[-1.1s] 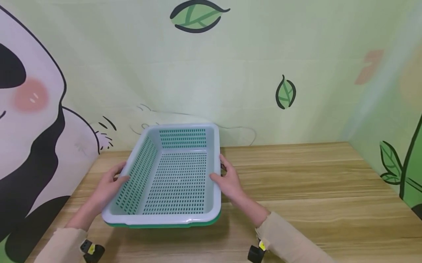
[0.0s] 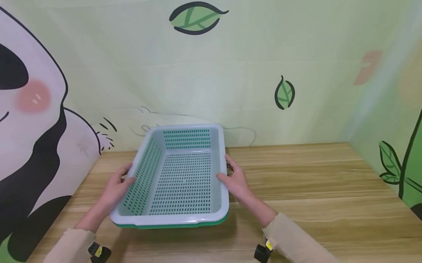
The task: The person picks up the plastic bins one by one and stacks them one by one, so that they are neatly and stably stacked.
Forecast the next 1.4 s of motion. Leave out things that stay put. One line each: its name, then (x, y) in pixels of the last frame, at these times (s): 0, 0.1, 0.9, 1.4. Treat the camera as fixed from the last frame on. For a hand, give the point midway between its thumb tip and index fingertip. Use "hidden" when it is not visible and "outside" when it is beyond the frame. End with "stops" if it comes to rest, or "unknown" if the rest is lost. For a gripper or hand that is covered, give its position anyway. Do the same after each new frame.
stack of light blue and green perforated plastic bins: (177, 176) (177, 176) (184, 176) (191, 176)
left hand: (137, 164) (137, 165) (144, 165) (149, 165)
right hand: (219, 161) (219, 161) (226, 161) (231, 161)

